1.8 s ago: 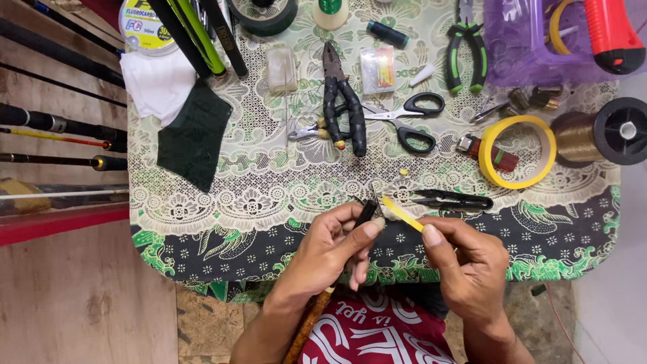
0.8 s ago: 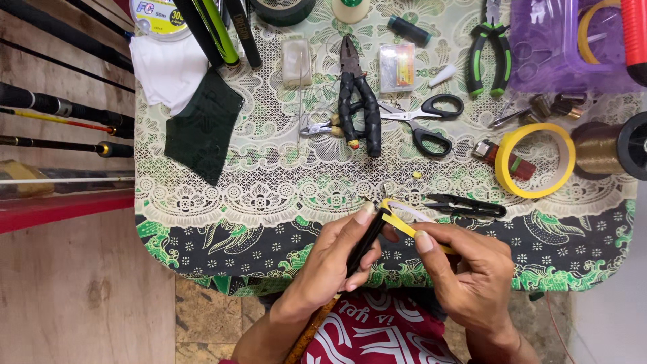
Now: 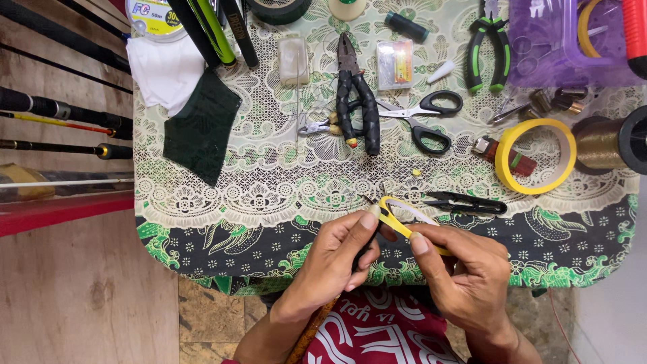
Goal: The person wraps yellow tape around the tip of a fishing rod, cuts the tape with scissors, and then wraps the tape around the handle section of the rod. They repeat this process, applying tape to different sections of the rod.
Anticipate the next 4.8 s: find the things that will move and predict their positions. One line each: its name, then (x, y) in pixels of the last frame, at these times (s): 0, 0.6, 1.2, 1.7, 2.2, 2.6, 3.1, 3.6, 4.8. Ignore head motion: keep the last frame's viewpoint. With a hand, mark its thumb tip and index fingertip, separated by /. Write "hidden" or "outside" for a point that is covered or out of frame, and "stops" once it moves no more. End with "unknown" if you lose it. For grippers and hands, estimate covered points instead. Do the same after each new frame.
black and amber telescopic fishing rod: (330, 303) (333, 303) (333, 303) (329, 304) (334, 306) (334, 305) (338, 308) (336, 315) (338, 326)
thin yellow tape roll: (416, 225) (417, 226) (426, 224) (428, 223) (428, 226) (426, 230) (421, 229) (424, 232) (414, 256)
left hand: (374, 217)/(399, 225) (376, 217)/(389, 254) (368, 213)/(385, 260) (361, 213)/(392, 263) (373, 241)/(387, 255) (383, 249)/(366, 245) (378, 241)/(395, 252) (389, 240)/(397, 254) (397, 259)/(400, 256)
right hand: (416, 238)/(407, 232) (416, 238)/(408, 233) (415, 234)/(420, 242) (415, 230)/(425, 251) (416, 233)/(422, 250) (416, 238)/(422, 258) (408, 234)/(415, 253) (420, 246)/(418, 257) (472, 217)/(465, 192)

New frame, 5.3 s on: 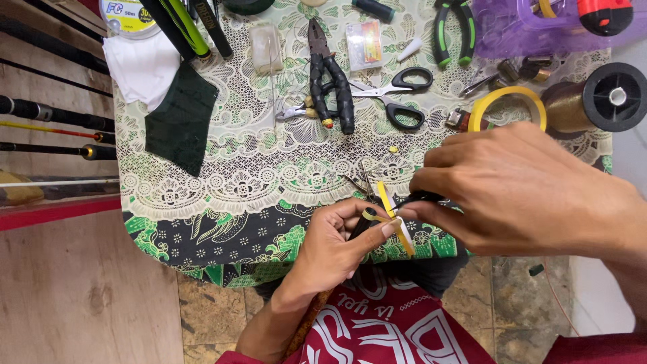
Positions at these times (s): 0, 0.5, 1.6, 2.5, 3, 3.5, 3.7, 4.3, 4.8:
black and amber telescopic fishing rod: (323, 295) (320, 293) (322, 276) (324, 285) (338, 275) (344, 269) (353, 260) (351, 249) (325, 272)
thin yellow tape roll: (395, 218) (396, 218) (393, 211) (471, 171) stops
black thread snips: (423, 197) (389, 201) (447, 188) stops
left hand: (394, 224)/(394, 220) (389, 222)/(389, 219) (384, 212)/(382, 208) (376, 210)/(378, 223) (339, 184)/(363, 176) (355, 211)/(366, 204) (340, 255)/(355, 241) (346, 257)/(361, 222) (336, 253)/(349, 217)
right hand: (407, 213)/(456, 203) (382, 203)/(435, 201) (418, 224)/(412, 198) (417, 214)/(422, 194) (374, 205)/(362, 197) (380, 200)/(377, 209) (397, 191)/(402, 203) (400, 183)/(380, 182) (362, 217)/(353, 210)

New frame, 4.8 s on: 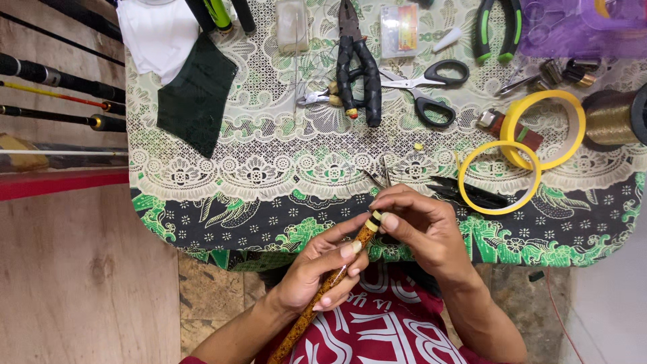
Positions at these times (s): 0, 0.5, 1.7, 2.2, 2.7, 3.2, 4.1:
black and amber telescopic fishing rod: (341, 272) (333, 275) (322, 278) (322, 274) (321, 285) (336, 275) (345, 250)
left hand: (352, 253)/(369, 216) (349, 252)/(366, 218) (338, 248)/(349, 217) (339, 242)/(348, 213) (340, 255)/(352, 221) (345, 263)/(359, 223) (337, 264)/(350, 224)
right hand: (385, 219)/(375, 210) (380, 222)/(366, 214) (363, 226)/(347, 211) (368, 220)/(348, 207) (362, 223)/(354, 212) (394, 187)/(389, 183) (389, 184)/(397, 154)

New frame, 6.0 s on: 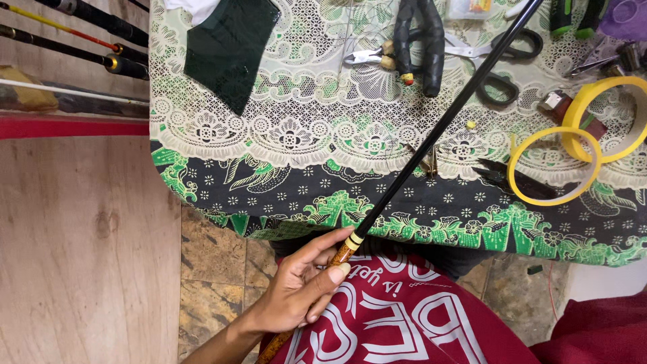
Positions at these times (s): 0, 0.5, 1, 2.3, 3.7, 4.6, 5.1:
black and amber telescopic fishing rod: (394, 187) (399, 186) (411, 181) (383, 237) (387, 239) (375, 257) (412, 207)
left hand: (338, 270)/(350, 229) (351, 268)/(362, 222) (371, 255)/(379, 206) (389, 249)/(398, 203) (390, 255)/(396, 211) (391, 228)/(384, 196) (442, 204)/(439, 180)

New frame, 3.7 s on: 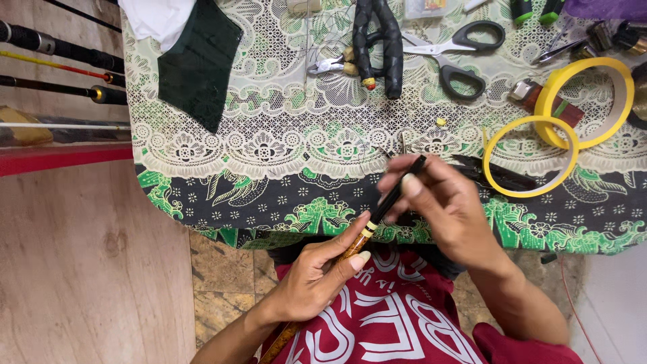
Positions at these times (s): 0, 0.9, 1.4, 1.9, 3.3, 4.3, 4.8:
black and amber telescopic fishing rod: (356, 245) (347, 263) (377, 211) (370, 214) (369, 228) (372, 225) (373, 233)
thin yellow tape roll: (531, 157) (531, 157) (531, 157) (535, 156) (446, 207) (448, 200) (449, 199)
left hand: (361, 260)/(366, 215) (360, 234)/(355, 202) (401, 207)/(403, 182) (391, 200)/(391, 177) (398, 206)/(394, 174) (400, 202)/(401, 170) (401, 206)/(404, 175)
right hand: (406, 185)/(389, 168) (386, 189)/(372, 203) (402, 187)/(402, 215) (485, 177)/(512, 170) (456, 222)/(449, 223) (453, 212)/(446, 214) (452, 212)/(446, 215)

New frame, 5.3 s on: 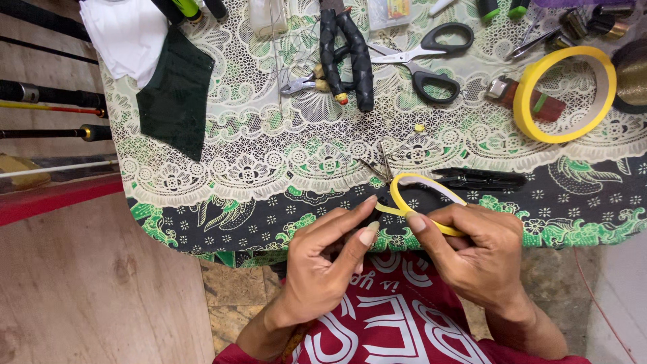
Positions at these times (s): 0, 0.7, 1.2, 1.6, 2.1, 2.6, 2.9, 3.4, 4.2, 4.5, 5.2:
black and amber telescopic fishing rod: (337, 250) (331, 291) (336, 292) (336, 297) (336, 296) (325, 305) (323, 304) (313, 327) (313, 322) (320, 312) (340, 289)
thin yellow tape roll: (431, 203) (428, 205) (424, 209) (420, 213) (423, 214) (409, 231) (405, 231) (407, 234) (407, 234) (408, 229) (555, 128)
black thread snips: (480, 179) (480, 179) (480, 179) (480, 179) (480, 179) (469, 186) (477, 194) (448, 220) (465, 170) (463, 184) (459, 180)
left hand: (372, 231)/(374, 198) (366, 243)/(374, 214) (367, 235)/(381, 224) (378, 232)/(389, 241) (378, 222)/(389, 233) (389, 237)/(387, 234) (386, 237)/(384, 234) (396, 246)/(395, 243) (393, 247)/(393, 242) (393, 239)/(392, 236) (330, 195)/(377, 185)
right hand: (413, 215)/(423, 235) (411, 218)/(419, 235) (406, 220)/(416, 238) (402, 226)/(413, 241) (428, 229)/(414, 246) (460, 204)/(469, 179) (468, 208)/(474, 171) (443, 243)/(433, 206) (444, 194)/(469, 159) (453, 205)/(454, 174) (472, 193)/(475, 174)

